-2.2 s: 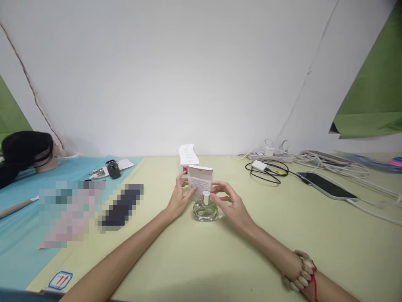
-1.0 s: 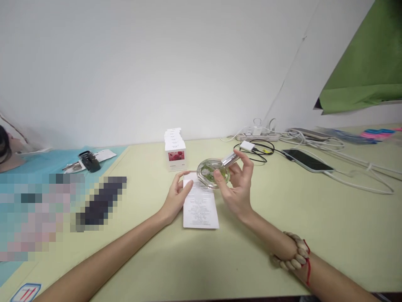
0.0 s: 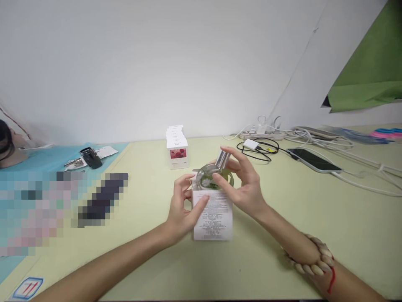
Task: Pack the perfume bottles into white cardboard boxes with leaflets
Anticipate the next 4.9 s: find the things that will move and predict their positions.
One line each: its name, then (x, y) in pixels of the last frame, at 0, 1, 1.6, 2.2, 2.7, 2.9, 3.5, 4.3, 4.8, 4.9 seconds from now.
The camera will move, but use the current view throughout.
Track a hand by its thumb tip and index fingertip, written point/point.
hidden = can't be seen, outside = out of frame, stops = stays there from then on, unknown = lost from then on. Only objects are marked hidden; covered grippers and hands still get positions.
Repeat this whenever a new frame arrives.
round glass perfume bottle: (214, 179) (201, 179) (200, 178) (201, 180) hidden hidden hidden hidden hidden hidden
white perfume box with green picture: (212, 213) (201, 190) stops
silver perfume cap: (223, 159) (201, 178) (200, 178) (201, 180) hidden hidden hidden hidden hidden hidden
left hand: (206, 198)/(195, 177) (193, 189)/(200, 185) (195, 190)/(185, 175) (194, 190)/(186, 173) (194, 190)/(190, 174) (191, 188)/(185, 173) (190, 188)/(197, 180) stops
right hand: (215, 178)/(221, 152) (216, 178)/(210, 166) (216, 177)/(209, 169) (218, 175)/(211, 174) (218, 177)/(212, 176) (218, 181)/(212, 179) (216, 180)/(211, 179) (212, 181)/(210, 178) (212, 181)/(211, 173) (215, 180)/(216, 167)

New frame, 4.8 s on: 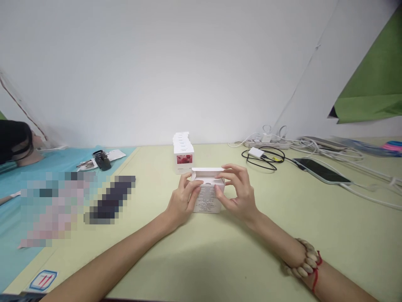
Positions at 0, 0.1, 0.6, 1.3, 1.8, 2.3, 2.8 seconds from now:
left hand: (196, 190)/(202, 184) (196, 190)/(202, 184) (197, 191)/(203, 184) (195, 189)/(202, 181) (209, 197)/(203, 185) (206, 196)/(203, 189) (204, 195)/(202, 182)
right hand: (218, 187)/(217, 179) (221, 185)/(222, 173) (220, 184)/(223, 169) (218, 183)/(213, 179) (219, 184)/(214, 180) (218, 186)/(214, 183) (220, 189)/(211, 187)

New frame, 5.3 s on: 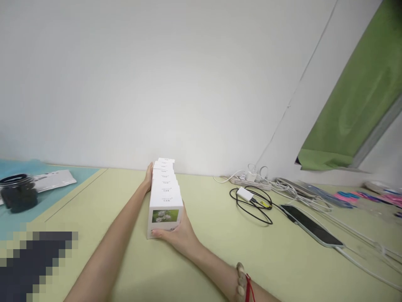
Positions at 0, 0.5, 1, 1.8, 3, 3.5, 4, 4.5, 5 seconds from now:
white perfume box with green picture: (166, 216) (165, 221) (132, 238) (149, 244) (179, 300) (177, 287) (171, 293) (169, 280) outside
row of white perfume boxes: (164, 179) (161, 180) (136, 187) (137, 201) stops
right hand: (155, 235)/(175, 194) (155, 243)/(166, 203) (120, 268)/(150, 204) (190, 285)/(185, 247) outside/(185, 250) (205, 280)/(197, 250) outside/(184, 284) (196, 293)/(192, 288) (186, 299)/(180, 274)

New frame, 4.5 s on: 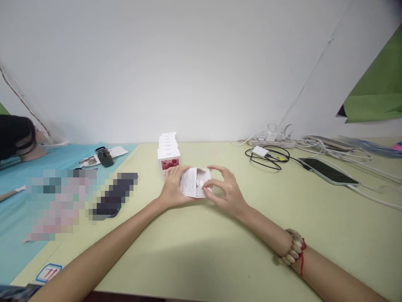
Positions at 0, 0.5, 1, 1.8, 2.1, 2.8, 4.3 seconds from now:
round glass perfume bottle: hidden hidden hidden (210, 182) (215, 184) (202, 192) (205, 194)
white perfume box with green picture: (191, 183) (197, 193) (195, 188) (190, 183) (189, 180) (170, 187) (170, 187)
silver perfume cap: hidden hidden hidden (223, 173) (223, 171) (206, 181) (209, 180)
left hand: (203, 198)/(195, 172) (206, 209)/(203, 179) (204, 203)/(201, 176) (201, 196)/(194, 173) (197, 191)/(193, 170) (208, 198)/(204, 183) (207, 197)/(207, 183)
right hand: (206, 190)/(205, 189) (202, 196)/(199, 187) (206, 185)/(203, 181) (224, 171)/(220, 166) (227, 170)/(223, 163) (204, 186)/(202, 176) (212, 186)/(204, 174)

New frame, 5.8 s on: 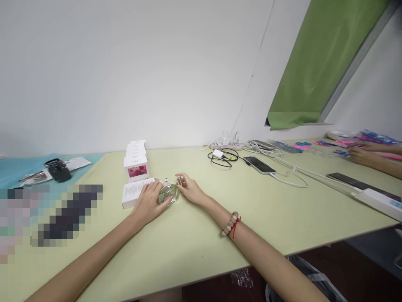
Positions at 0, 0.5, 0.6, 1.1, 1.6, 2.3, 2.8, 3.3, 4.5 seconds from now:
round glass perfume bottle: (168, 194) (168, 194) (168, 194) (167, 193) (168, 194) (175, 192) (194, 171) (223, 166) (218, 167)
silver perfume cap: (179, 180) (206, 171) (208, 169) (205, 170) (211, 168) hidden hidden (201, 177) (202, 176)
left hand: (170, 197)/(166, 193) (169, 197)/(166, 192) (168, 197)/(165, 191) (167, 196)/(164, 191) (166, 198)/(166, 189) (169, 199)/(173, 181) (163, 195)/(169, 187) (163, 196)/(168, 192) (162, 195)/(167, 191)
right hand: (178, 186)/(175, 177) (201, 171)/(201, 172) (204, 171)/(205, 173) (201, 172)/(202, 170) (207, 170)/(210, 168) (186, 176)/(184, 170) (190, 174)/(192, 164) (218, 168)/(221, 161) (201, 180)/(199, 173)

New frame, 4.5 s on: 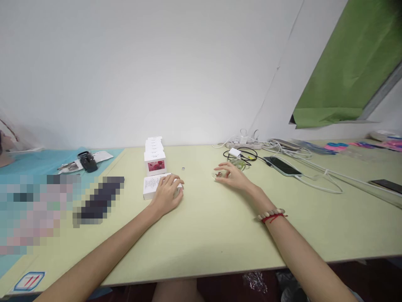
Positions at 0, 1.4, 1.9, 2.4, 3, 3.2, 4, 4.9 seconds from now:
white perfume box with green picture: (155, 186) (165, 186) (167, 184) (166, 180) (176, 182) (176, 182) (183, 186) (199, 148)
white cardboard box insert: hidden (183, 185) (184, 184) (192, 172) (274, 150) (273, 154) (267, 177) (267, 177)
left hand: (180, 189)/(185, 186) (188, 195)/(176, 174) (189, 195)/(177, 173) (179, 188)/(172, 167) (183, 192)/(179, 172) (183, 192)/(179, 172) (185, 192)/(182, 171) (175, 186)/(180, 181)
right hand: (218, 178)/(216, 171) (190, 186)/(187, 184) (186, 185)/(188, 186) (207, 166)/(207, 166) (284, 165)/(291, 161) unknown

